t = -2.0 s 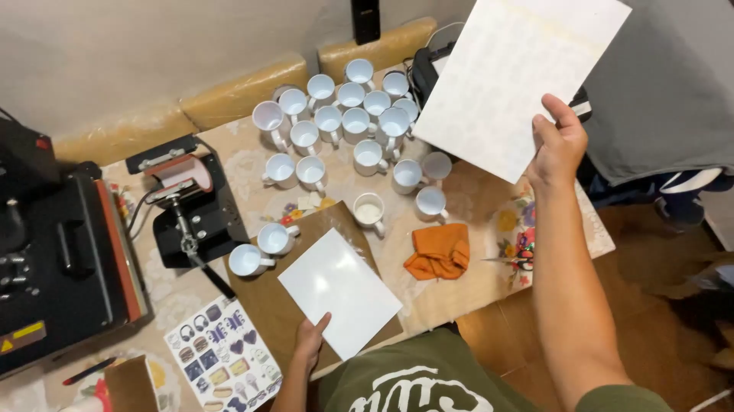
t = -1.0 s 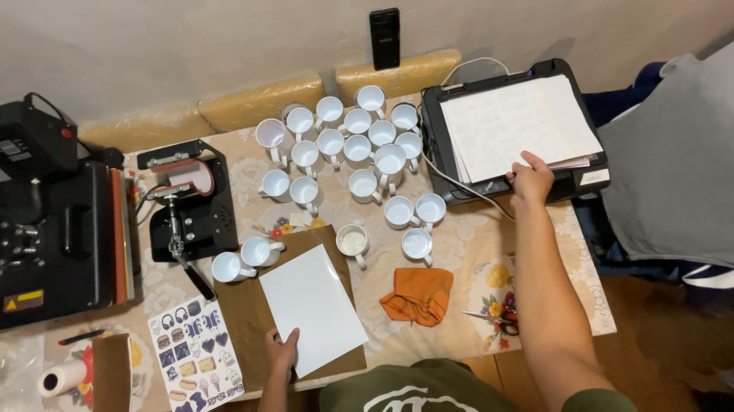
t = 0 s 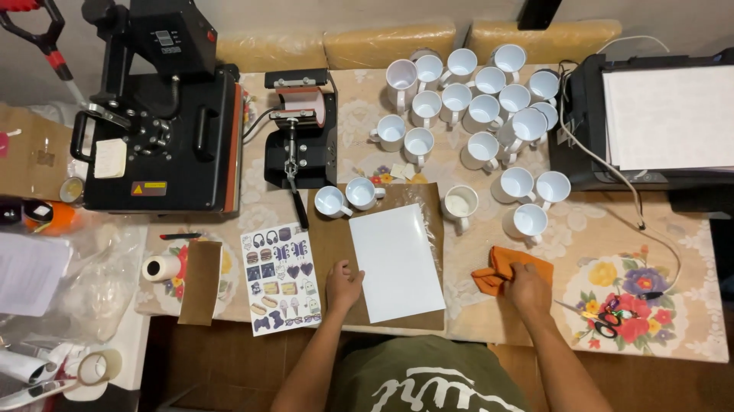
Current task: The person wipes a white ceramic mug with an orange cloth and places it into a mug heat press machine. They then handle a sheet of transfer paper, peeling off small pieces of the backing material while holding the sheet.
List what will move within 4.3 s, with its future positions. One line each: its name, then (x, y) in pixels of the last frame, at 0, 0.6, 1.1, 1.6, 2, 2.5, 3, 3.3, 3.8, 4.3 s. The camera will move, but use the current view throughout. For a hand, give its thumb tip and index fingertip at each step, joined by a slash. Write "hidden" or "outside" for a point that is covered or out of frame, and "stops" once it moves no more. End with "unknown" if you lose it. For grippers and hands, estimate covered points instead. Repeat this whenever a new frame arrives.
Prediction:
orange cloth: (512, 272) (491, 255) (505, 275) (509, 267) stops
white ceramic mug: (361, 193) (361, 193) (361, 193) (361, 193) (358, 193) (388, 195) (547, 214) (634, 235) (591, 219) (597, 235)
left hand: (361, 270)/(345, 262) (401, 235)/(396, 229) (447, 226)/(440, 220) (404, 249)/(397, 247) (381, 266)/(375, 264) (370, 271)/(366, 268) (394, 268)/(389, 264) (390, 272)/(385, 268) (396, 277)/(391, 273) (400, 278)/(394, 273)
right hand: (505, 283)/(511, 264) (504, 259)/(511, 241) (518, 275)/(524, 253) (444, 245)/(444, 237) (380, 207)/(378, 189) (398, 214)/(404, 211) (532, 244)/(541, 248) (600, 255)/(608, 260) (584, 250)/(580, 254) (588, 251)/(597, 253)

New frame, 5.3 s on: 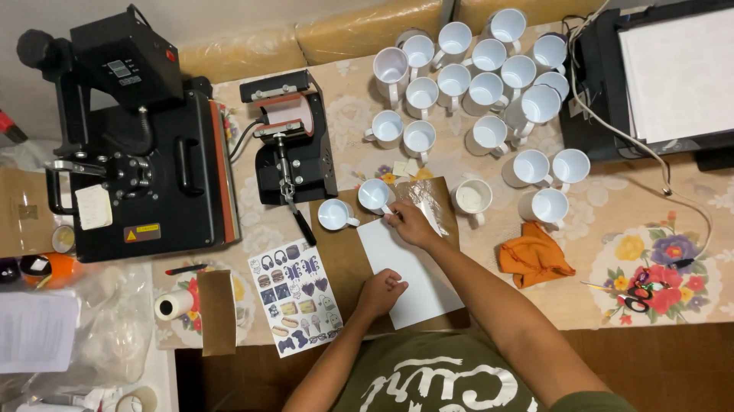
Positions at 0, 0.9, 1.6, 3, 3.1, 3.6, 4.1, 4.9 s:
white ceramic mug: (547, 206) (548, 207) (633, 209) (570, 213) (558, 216) (513, 206) (517, 209) (566, 225)
left hand: (405, 285)/(399, 281) (479, 262)/(470, 257) (498, 275)/(489, 271) (499, 285)/(491, 281) (496, 286)/(489, 283) (496, 287)/(488, 284) (493, 275)/(485, 271) (506, 238)/(502, 231)
right hand: (385, 213)/(386, 215) (546, 232)/(564, 228) (637, 230)/(639, 233) (577, 229)/(578, 238) (567, 229)/(570, 237) (517, 226)/(526, 224) (532, 223)/(535, 223) (580, 241)/(584, 240)

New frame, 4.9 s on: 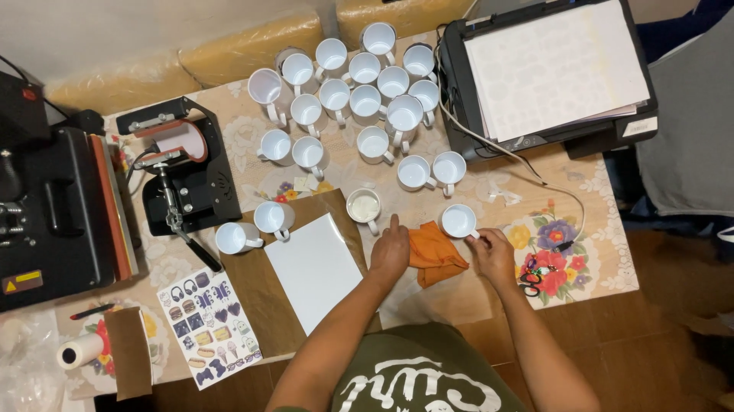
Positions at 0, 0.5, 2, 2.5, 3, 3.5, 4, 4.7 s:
white ceramic mug: (458, 222) (460, 224) (462, 223) (462, 223) (462, 223) (462, 223) (452, 213) (277, 269)
brown and white wrap strip: (128, 353) (128, 353) (128, 353) (128, 353) (128, 353) (128, 353) (128, 353) (109, 355)
left hand: (403, 242)/(401, 234) (397, 229)/(395, 229) (398, 230)/(399, 230) (456, 218)/(454, 207) (435, 275)/(422, 236) (428, 272)/(418, 269) (316, 282)/(299, 280) (150, 343)/(148, 349)
right hand: (469, 237)/(474, 235) (471, 244)/(476, 237) (455, 235)/(462, 226) (465, 217)/(464, 213) (486, 241)/(490, 235) (473, 269)/(486, 247) (458, 236)/(465, 238) (290, 288)/(300, 290)

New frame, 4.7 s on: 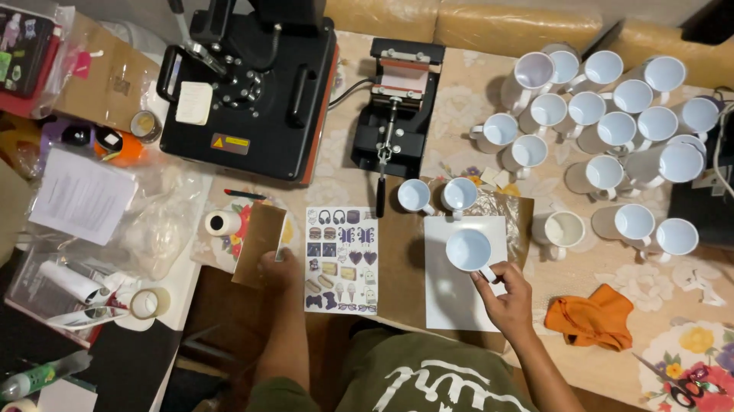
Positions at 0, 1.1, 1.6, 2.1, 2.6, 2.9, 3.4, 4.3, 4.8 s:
white ceramic mug: (468, 250) (391, 246) (451, 224) (490, 205) (471, 229) (472, 242) (474, 241) (483, 240) (493, 243)
brown and white wrap strip: (259, 244) (337, 229) (416, 231) (490, 231) (479, 256) (481, 262) (484, 259) (484, 249) (497, 256)
left hand: (283, 249)/(277, 254) (297, 235)/(292, 234) (391, 232)/(393, 225) (500, 244)/(484, 241) (473, 254)/(462, 179) (491, 249)/(482, 199) (487, 263)/(472, 182) (488, 252)/(495, 203) (519, 255)/(518, 218)
right hand: (476, 274)/(487, 281) (419, 251)/(420, 254) (484, 240)/(483, 239) (507, 232)/(505, 234) (504, 239)/(506, 235) (504, 248)/(511, 240) (511, 255)/(526, 251) (501, 263)/(515, 260) (505, 266)/(520, 257)

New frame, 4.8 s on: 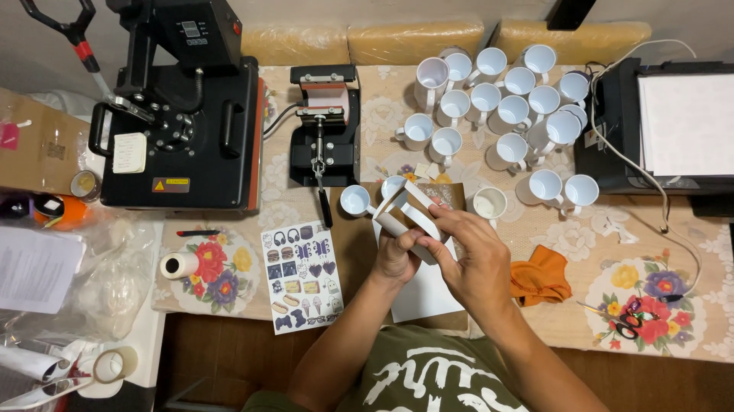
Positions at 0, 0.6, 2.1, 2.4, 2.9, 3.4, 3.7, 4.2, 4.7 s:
white ceramic mug: (409, 221) (419, 224) (397, 186) (381, 190) (385, 196) (387, 187) (382, 141) (369, 103) (361, 93)
brown and white wrap strip: (399, 225) (417, 235) (399, 199) (381, 203) (384, 210) (386, 199) (382, 152) (366, 107) (359, 98)
left hand: (433, 227)/(427, 195) (412, 231)/(411, 197) (335, 159)/(313, 144) (326, 129)/(300, 112) (246, 65)/(201, 39) (243, 68)/(208, 50) (268, 144)/(248, 130) (333, 213)/(318, 209) (324, 204)/(325, 209)
right hand: (418, 237)/(429, 226) (437, 235)/(454, 222) (411, 201)/(428, 193) (392, 203)/(410, 196) (394, 210)/(412, 206) (396, 200)/(413, 193) (389, 155)/(406, 146) (372, 117)/(384, 104) (368, 108)/(370, 92)

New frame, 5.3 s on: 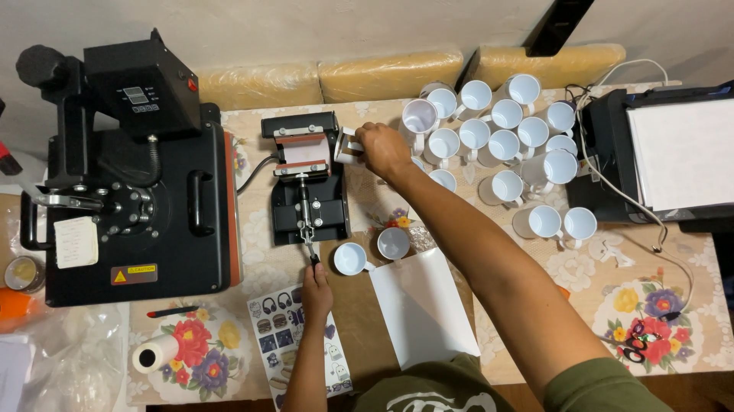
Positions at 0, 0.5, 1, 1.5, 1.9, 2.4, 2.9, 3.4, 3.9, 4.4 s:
white ceramic mug: (353, 145) (352, 148) (351, 149) (348, 150) (343, 150) (338, 149) (335, 146) (331, 146) (327, 147) (313, 147)
brown and white wrap strip: (351, 151) (349, 153) (349, 155) (347, 156) (341, 156) (337, 154) (334, 151) (330, 151) (326, 151) (312, 152)
right hand: (361, 162)/(362, 145) (360, 163)/(361, 148) (363, 162)/(364, 151) (360, 165)/(361, 152) (353, 162)/(352, 150) (349, 160)/(350, 150) (346, 157)/(348, 148) (342, 161)/(344, 150) (338, 158)/(336, 148) (323, 149)/(322, 145)

